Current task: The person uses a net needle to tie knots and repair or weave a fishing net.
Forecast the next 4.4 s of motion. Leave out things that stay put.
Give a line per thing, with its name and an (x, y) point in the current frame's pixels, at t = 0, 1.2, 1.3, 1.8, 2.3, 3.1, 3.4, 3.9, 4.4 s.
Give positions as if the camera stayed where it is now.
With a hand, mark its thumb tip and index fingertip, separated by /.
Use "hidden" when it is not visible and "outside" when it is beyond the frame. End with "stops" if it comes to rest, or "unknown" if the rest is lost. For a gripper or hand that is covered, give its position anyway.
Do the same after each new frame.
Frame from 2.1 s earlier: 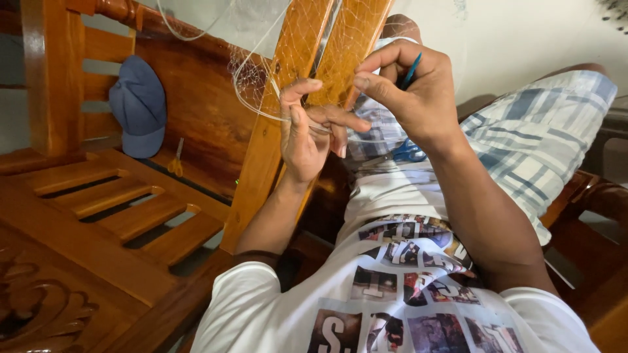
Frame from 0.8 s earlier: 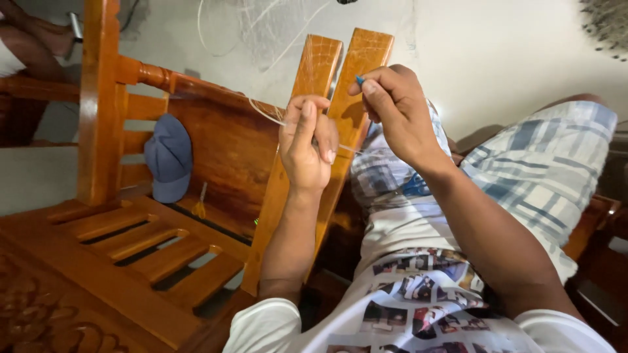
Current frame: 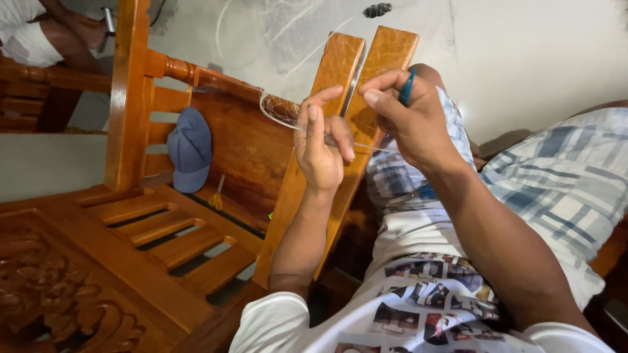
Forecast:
blue net needle: (406, 89) (392, 93) (378, 96) (372, 110) (413, 237) hidden hidden (377, 154) (371, 183)
clear fishing net with white cord: (314, 78) (327, 74) (328, 74) (324, 76) (319, 70) (307, 69) (314, 78) (316, 72) (333, 67)
left hand: (310, 108)/(338, 88) (354, 99)/(360, 93) (352, 98)/(362, 92) (358, 110)/(366, 102) (346, 107)/(348, 100) (368, 141)/(343, 110) (382, 161)/(356, 121) (361, 131)/(374, 110) (373, 108)/(388, 93)
right hand: (370, 97)/(367, 91) (399, 93)/(367, 90) (387, 96)/(365, 95) (369, 119)/(373, 96) (400, 238)/(408, 243) (394, 183)/(361, 167) (395, 101)/(393, 117) (377, 160)/(370, 132) (382, 183)/(365, 167)

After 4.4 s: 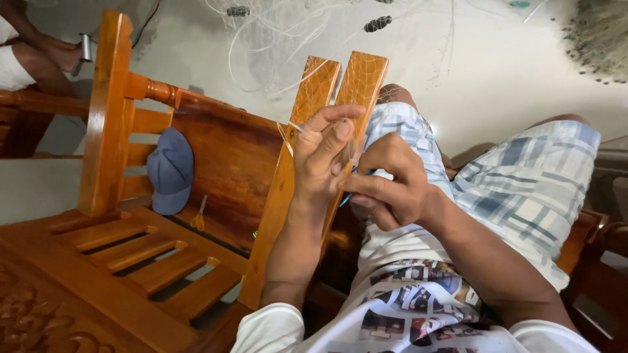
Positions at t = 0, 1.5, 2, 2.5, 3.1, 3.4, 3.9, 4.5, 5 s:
blue net needle: (345, 199) (417, 164) (430, 154) (415, 167) (456, 159) (475, 156) (473, 150) (457, 166) (409, 157)
clear fishing net with white cord: (306, 88) (282, 106) (277, 114) (291, 112) (290, 118) (289, 130) (297, 118) stops
left hand: (345, 126)/(359, 111) (331, 143)/(336, 135) (328, 143)/(336, 136) (338, 139)/(345, 128) (338, 140)/(357, 130) (359, 156)/(363, 147) (343, 148)/(352, 135) (338, 147)/(345, 136) (337, 154)/(335, 143)
right hand: (355, 199)/(339, 183) (386, 154)/(390, 149) (395, 141)/(401, 139) (370, 169)/(367, 155) (415, 165)/(410, 159) (437, 168)/(427, 162) (436, 161)/(426, 155) (410, 169)/(415, 156) (381, 212)/(369, 164)

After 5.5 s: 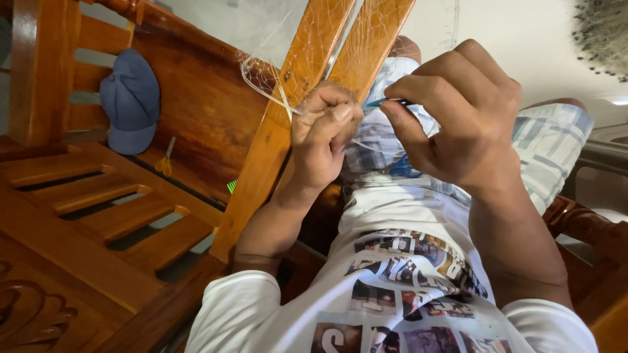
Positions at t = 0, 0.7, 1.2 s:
blue net needle: (385, 102) (385, 103) (385, 119)
clear fishing net with white cord: (299, 54) (292, 66) (290, 69)
left hand: (343, 111)/(353, 113) (346, 118)/(355, 120) (349, 128)/(360, 134)
right hand: (378, 92)/(393, 94) (381, 92)/(394, 93) (393, 111)/(397, 108)

